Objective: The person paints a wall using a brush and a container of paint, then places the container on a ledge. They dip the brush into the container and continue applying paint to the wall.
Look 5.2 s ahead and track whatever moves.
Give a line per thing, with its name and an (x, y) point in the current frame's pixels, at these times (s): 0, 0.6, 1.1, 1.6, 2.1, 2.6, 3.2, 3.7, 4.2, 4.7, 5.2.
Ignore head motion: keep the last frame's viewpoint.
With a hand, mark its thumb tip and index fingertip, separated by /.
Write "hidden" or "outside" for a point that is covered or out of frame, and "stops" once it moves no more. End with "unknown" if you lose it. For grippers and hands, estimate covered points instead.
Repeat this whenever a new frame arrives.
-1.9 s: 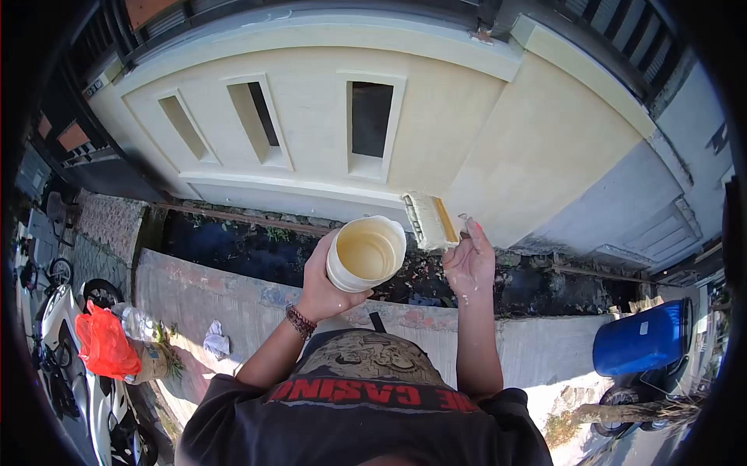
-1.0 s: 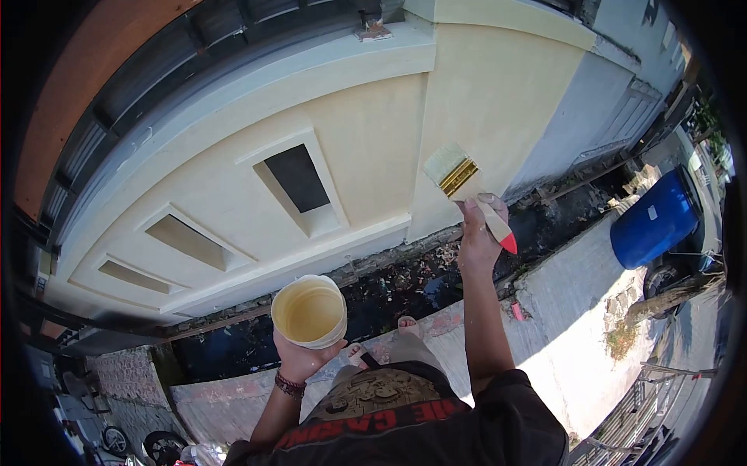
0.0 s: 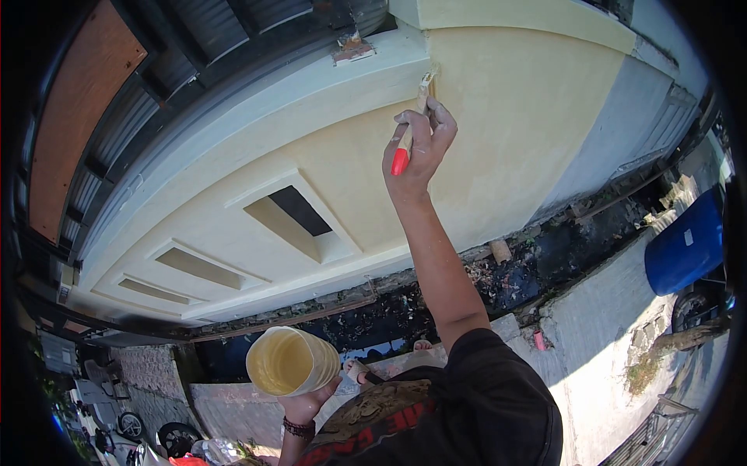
paintbrush with red-tipped handle: (417, 114) (391, 115) (416, 112) (379, 129) (403, 121) (429, 129) (470, 110) (457, 101) (352, 126) (335, 139) (311, 147)
left hand: (339, 382)/(301, 348) (337, 376)/(297, 342) (341, 371)/(299, 336) (343, 369)/(296, 333) (343, 368)/(300, 333) (343, 368)/(297, 335) (343, 371)/(297, 338) (342, 376)/(294, 344) (340, 375)/(296, 345) (325, 370)/(290, 341) (329, 376)/(288, 347)
right hand: (406, 130)/(401, 114) (385, 133)/(377, 117) (404, 132)/(401, 116) (380, 152)/(368, 140) (393, 143)/(385, 129) (411, 143)/(411, 137) (470, 110)/(480, 108) (447, 105)/(454, 100) (351, 152)/(340, 143) (338, 163)/(327, 152) (310, 159)/(310, 151)

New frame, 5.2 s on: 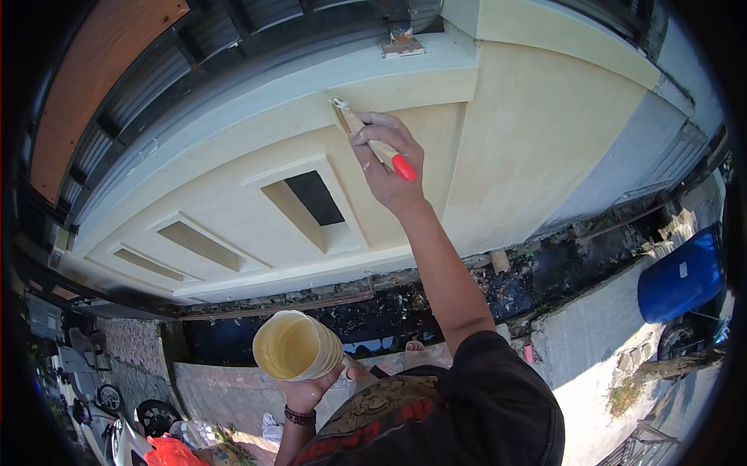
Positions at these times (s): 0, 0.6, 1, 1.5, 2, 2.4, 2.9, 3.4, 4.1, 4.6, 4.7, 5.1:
cut plastic paint container: (296, 347) (280, 352) (277, 351) (284, 350) (280, 349) (281, 351) (292, 347) (290, 341) (293, 342) (248, 333) (239, 328) (231, 320)
paintbrush with red-tipped handle: (362, 133) (341, 138) (398, 111) (431, 100) (464, 106) (470, 132) (402, 141) (381, 154) (452, 118) (327, 134) (424, 103) (299, 138)
left hand: (342, 369)/(301, 336) (325, 372)/(286, 342) (321, 372)/(282, 340) (328, 372)/(288, 339) (325, 372)/(287, 339) (329, 373)/(289, 340) (338, 369)/(295, 331) (339, 363)/(293, 327) (339, 365)/(297, 328) (287, 361)/(250, 320) (276, 357)/(239, 316) (263, 353)/(234, 310)
right hand: (358, 145)/(362, 136) (343, 151)/(341, 145) (396, 133)/(388, 120) (428, 119)/(424, 108) (451, 123)/(452, 111) (462, 136)/(470, 137) (397, 157)/(399, 153) (382, 177)/(381, 171) (447, 128)/(454, 122) (329, 146)/(328, 143) (416, 114)/(428, 110) (314, 151)/(303, 147)

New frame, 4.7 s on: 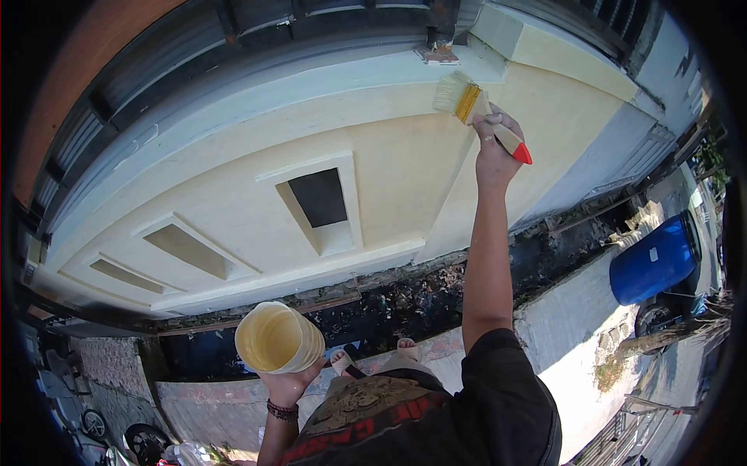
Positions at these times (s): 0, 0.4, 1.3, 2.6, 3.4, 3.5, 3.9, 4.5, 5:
cut plastic paint container: (279, 339) (266, 331) (247, 341) (242, 342) (259, 350) (259, 350) (242, 355) (270, 352) (324, 349)
paintbrush with red-tipped handle: (481, 112) (373, 129) (519, 104) (485, 123) (410, 132) (346, 148) (506, 128) (520, 142) (472, 144)
left hand: (327, 364)/(276, 325) (310, 362)/(267, 319) (288, 369)/(246, 326) (283, 370)/(240, 326) (303, 375)/(257, 338) (304, 378)/(258, 337) (286, 382)/(241, 342) (319, 376)/(262, 336) (380, 369)/(312, 328)
right hand: (473, 121)/(484, 119) (386, 144)/(381, 138) (512, 112)/(516, 110) (478, 133)/(482, 129) (400, 146)/(398, 142) (352, 167)/(349, 163) (494, 136)/(502, 136) (504, 146)/(513, 146) (466, 154)/(475, 152)

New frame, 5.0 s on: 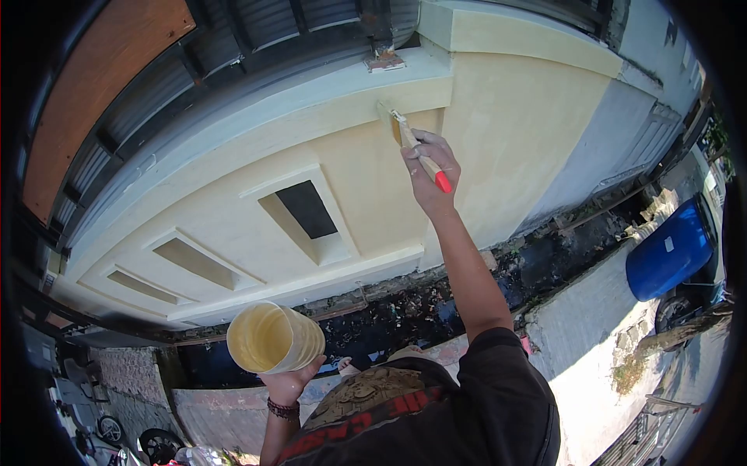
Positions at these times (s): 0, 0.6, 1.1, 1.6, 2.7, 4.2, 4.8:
cut plastic paint container: (275, 339) (331, 332) (351, 327) (244, 353) hidden (191, 301) (151, 131)
paintbrush with red-tipped handle: (410, 142) (486, 252) (499, 221) (382, 128) (445, 117) (323, 344) (323, 348)
left hand: (326, 362)/(269, 321) (375, 352)/(331, 321) (385, 362)/(346, 312) (284, 381)/(251, 345) unknown
right hand: (407, 153)/(412, 150) (490, 255)/(494, 251) (502, 229)/(510, 221) (379, 139)/(376, 135) (446, 126)/(449, 120) (322, 327)/(324, 333) (322, 332)/(325, 337)

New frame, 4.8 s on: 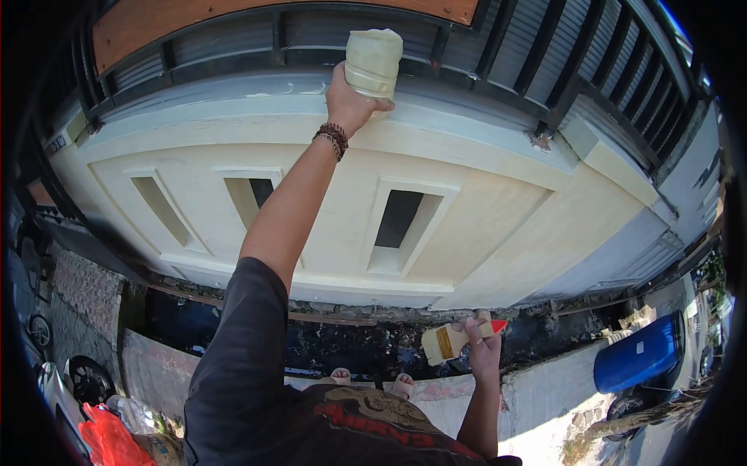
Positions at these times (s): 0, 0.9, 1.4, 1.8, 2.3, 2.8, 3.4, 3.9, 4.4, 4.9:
paintbrush with red-tipped handle: (460, 338) (459, 320) (472, 319) (587, 287) (681, 269) (705, 305) (704, 294) (635, 262) (555, 260) (507, 325)
left hand: (392, 105)/(356, 65) (388, 114)/(350, 70) (329, 65)/(292, 14) unknown
right hand: (470, 322)/(461, 328) (472, 302)/(462, 309) (482, 304)/(477, 306) (605, 313)/(600, 305) unknown

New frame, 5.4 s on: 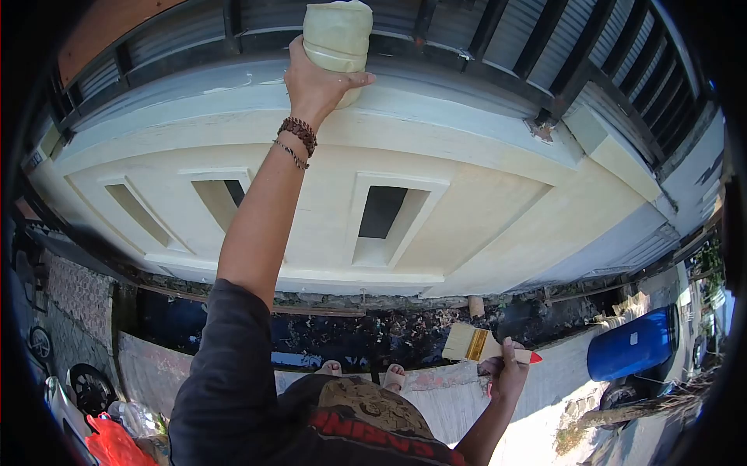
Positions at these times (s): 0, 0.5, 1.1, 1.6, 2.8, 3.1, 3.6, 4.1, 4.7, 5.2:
cut plastic paint container: (336, 49) (337, 88) (281, 323) (260, 324) (262, 325) (269, 335) (264, 318) (273, 327) (285, 340) (295, 337)
paintbrush with red-tipped handle: (490, 348) (538, 317) (334, 356) (245, 353) (229, 368) (239, 390) (245, 379) (267, 372) (274, 355) (298, 353)
left hand: (373, 78)/(314, 40) (385, 152)/(323, 80) (296, 332)/(230, 297) (280, 332)/(211, 302) (280, 331)/(202, 298) (224, 326)/(214, 291) (289, 350)/(221, 296) (294, 372)/(248, 300) (298, 367)/(253, 311) (303, 364)/(271, 308)
right hand: (509, 340)/(506, 343) (554, 326)/(556, 312) (370, 376)/(374, 310) (243, 378)/(240, 338) (247, 386)/(226, 361) (266, 401)/(239, 388) (282, 402)/(256, 396) (307, 403)/(280, 402) (285, 368)/(274, 315) (312, 365)/(304, 325)

